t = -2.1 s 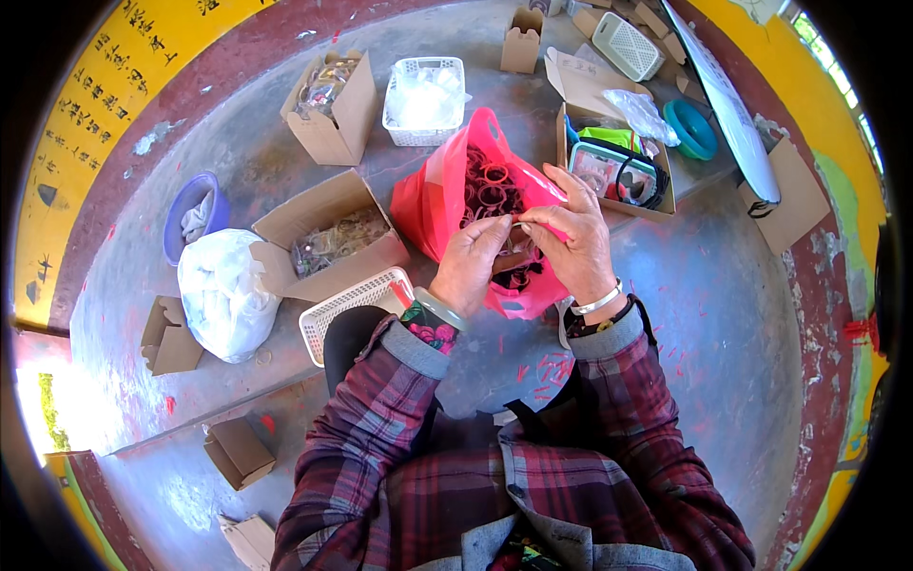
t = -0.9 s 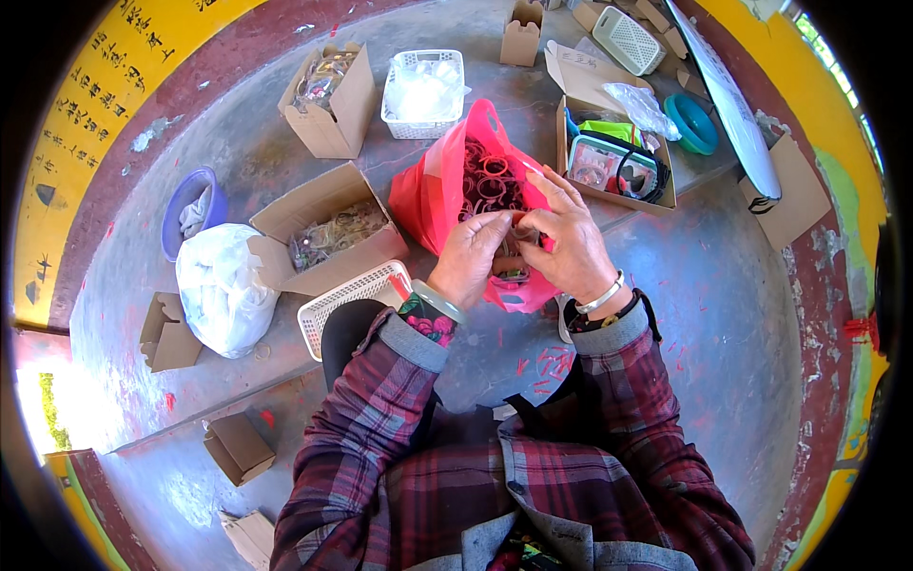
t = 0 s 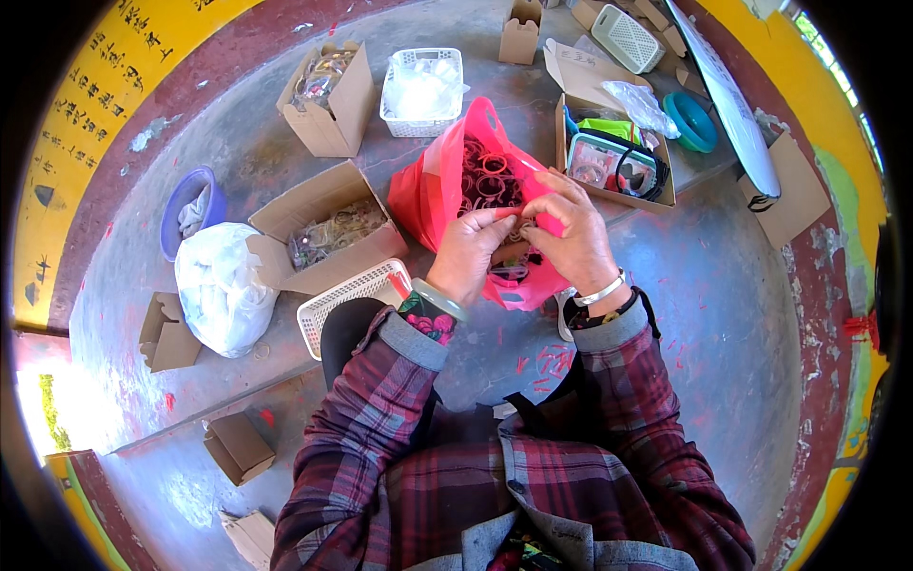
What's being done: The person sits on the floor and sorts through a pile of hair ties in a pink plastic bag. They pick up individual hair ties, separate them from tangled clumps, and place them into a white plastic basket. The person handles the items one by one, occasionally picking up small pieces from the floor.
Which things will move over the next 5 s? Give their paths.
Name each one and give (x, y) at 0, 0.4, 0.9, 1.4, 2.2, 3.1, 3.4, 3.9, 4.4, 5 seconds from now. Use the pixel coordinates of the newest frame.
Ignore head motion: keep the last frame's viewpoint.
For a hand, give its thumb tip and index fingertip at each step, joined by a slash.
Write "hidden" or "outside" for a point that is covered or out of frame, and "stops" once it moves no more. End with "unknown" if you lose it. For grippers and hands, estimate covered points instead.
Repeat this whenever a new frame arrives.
left hand: (511, 218)/(524, 214) (515, 224)/(527, 221) (504, 213)/(514, 212) (509, 214)/(517, 211) (500, 211)/(516, 210) (516, 232)/(527, 216) (520, 235)/(528, 220) (517, 228)/(523, 218) (517, 226)/(521, 220) (514, 234)/(524, 214)
right hand: (531, 231)/(533, 219) (534, 235)/(541, 226) (526, 221)/(527, 212) (537, 214)/(538, 205) (549, 196)/(547, 194) (532, 229)/(531, 218) stops

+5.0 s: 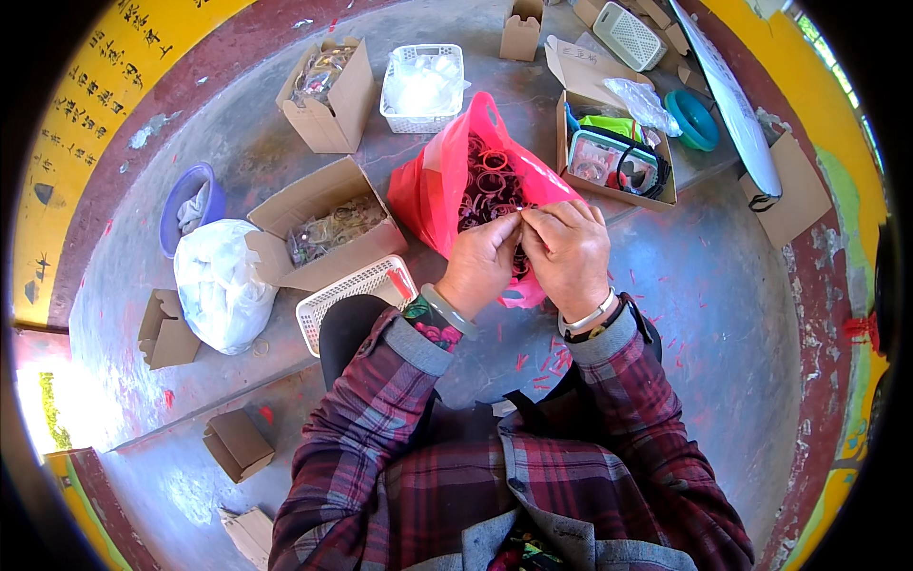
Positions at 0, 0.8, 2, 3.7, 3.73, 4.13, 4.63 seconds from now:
right hand: (533, 226)/(531, 214) (537, 231)/(535, 222) (536, 228)/(534, 222) (535, 228)/(538, 224) (535, 226)/(538, 223) (533, 227)/(535, 217) (535, 230)/(541, 232)

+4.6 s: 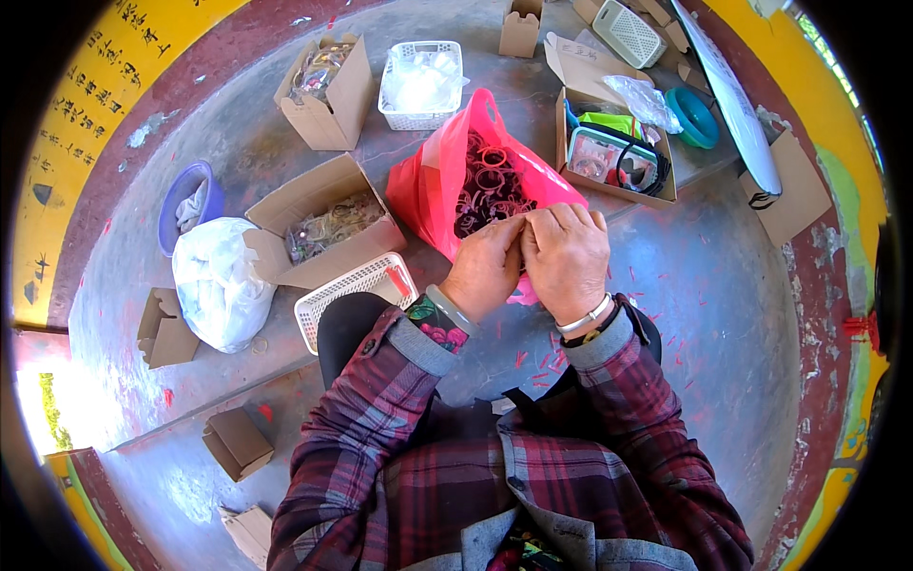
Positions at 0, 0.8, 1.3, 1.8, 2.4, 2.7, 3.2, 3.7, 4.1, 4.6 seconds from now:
thin red peel-off strip: hidden hidden hidden (546, 238) (532, 211) (561, 213) (650, 322) (641, 382) (639, 392) hidden
left hand: (519, 240)/(530, 218) (515, 229)/(522, 205) (521, 241)/(532, 217) (522, 227)/(525, 217) (506, 213)/(526, 210) (503, 211)/(524, 212) (499, 213)/(518, 214) (503, 220)/(519, 220) (509, 223)/(523, 224) (511, 224)/(525, 226)
right hand: (533, 227)/(540, 229) (532, 222)/(536, 214) (537, 227)/(542, 230) (538, 224)/(542, 226) (547, 216)/(546, 212) (584, 219)/(580, 217) (662, 322)/(662, 320) (635, 387)/(638, 382) (634, 394)/(641, 390) (668, 383)/(653, 384)

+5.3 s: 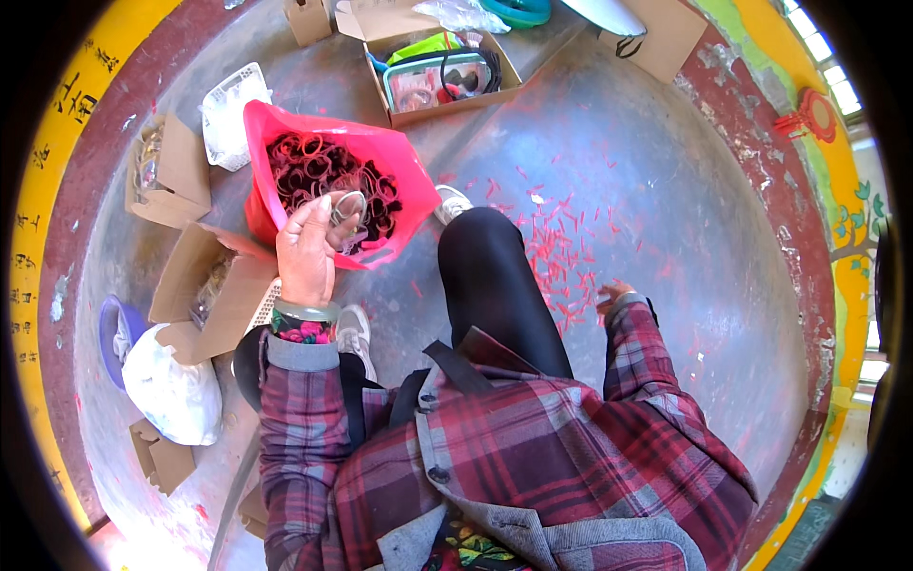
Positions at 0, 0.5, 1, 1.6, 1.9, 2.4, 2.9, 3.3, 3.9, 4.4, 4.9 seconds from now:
small clear plastic packet of hair ties: (345, 220) (334, 213) (320, 209) (331, 209) (330, 208) (340, 209) (339, 207) (330, 204) (336, 208) (341, 209) (347, 213)
left hand: (322, 202)/(340, 194) (307, 198)/(326, 188) (299, 200)/(320, 186) (309, 197)/(331, 183) (309, 197)/(331, 181) (327, 199)/(339, 185) (325, 200)/(330, 183) (310, 197)/(316, 185) (318, 197)/(321, 190) stops
right hand: (601, 283)/(599, 284) (465, 132)/(468, 138) (340, 189)/(323, 176) (347, 195)/(338, 184) (346, 197)/(341, 188) (353, 196)/(350, 190) (341, 197)/(333, 173) (341, 183)/(334, 171) (342, 185)/(334, 181) (349, 183)/(340, 176) (354, 186)/(334, 188)

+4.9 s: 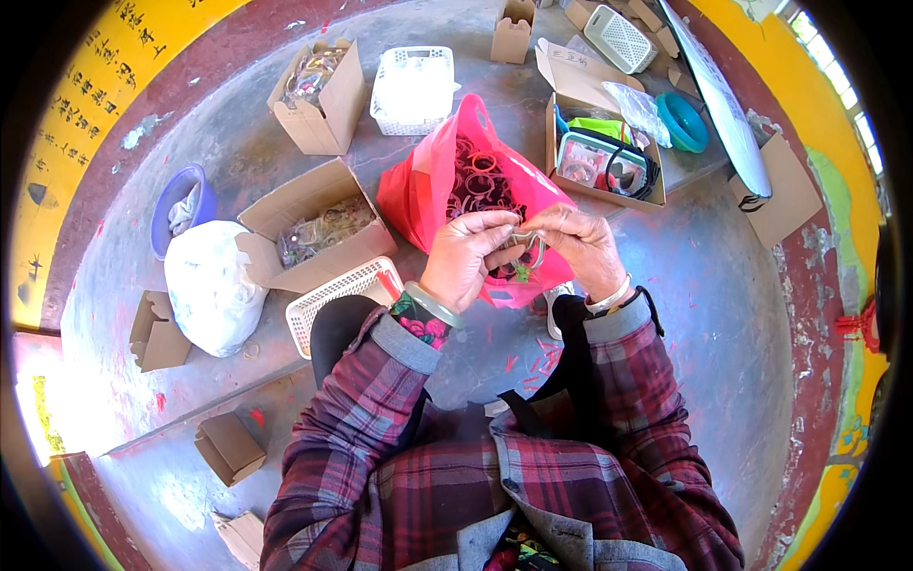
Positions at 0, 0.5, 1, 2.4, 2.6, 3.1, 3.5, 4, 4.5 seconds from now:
small clear plastic packet of hair ties: (525, 254) (523, 254) (523, 255) (522, 250) (526, 248) (514, 233) (512, 237) stops
left hand: (506, 228)/(516, 218) (506, 228)/(516, 217) (508, 229)/(515, 220) (522, 234)/(524, 236) (521, 232)/(523, 235) (493, 212)/(509, 214) (497, 210)/(510, 213) (491, 206)/(502, 212) (487, 201)/(500, 213)
right hand: (541, 236)/(528, 228) (550, 237)/(532, 233) (550, 241)/(529, 235) (541, 229)/(537, 228) (543, 228)/(538, 226) (533, 227)/(525, 223) (527, 242)/(522, 241) stops

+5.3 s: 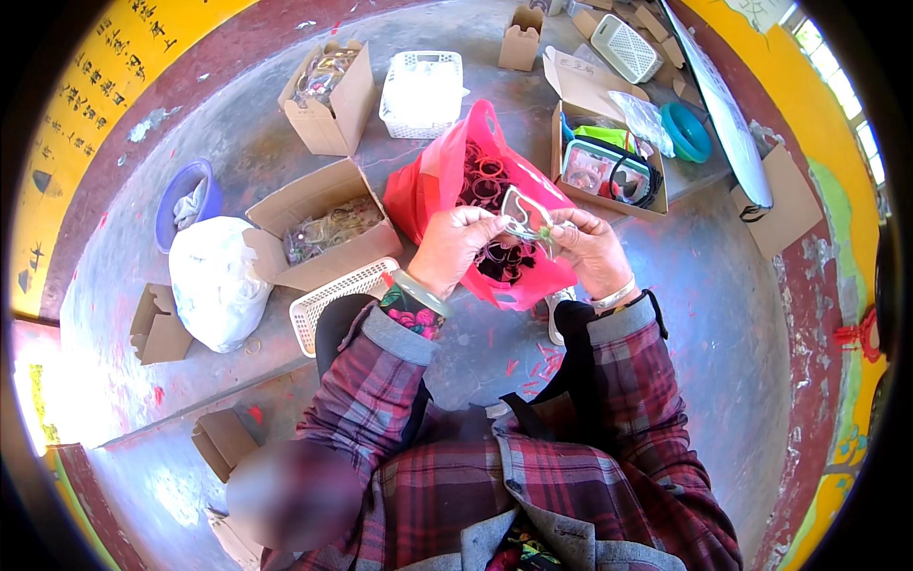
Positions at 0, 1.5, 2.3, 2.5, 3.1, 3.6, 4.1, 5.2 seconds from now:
small clear plastic packet of hair ties: (526, 221) (318, 203) (343, 223) stops
left hand: (503, 219)/(510, 226) (292, 221)/(301, 229) (286, 236)/(293, 244) (284, 278)/(288, 291) (351, 322)/(350, 324) (386, 306)/(377, 292) (379, 304)/(372, 289) (380, 297)/(379, 295)
right hand: (556, 225)/(548, 220) (544, 210)/(530, 220) (557, 201)/(551, 221) (566, 199)/(561, 222) (552, 206)/(547, 227) (544, 210)/(540, 235) (533, 217)/(532, 240) (530, 223)/(531, 245)

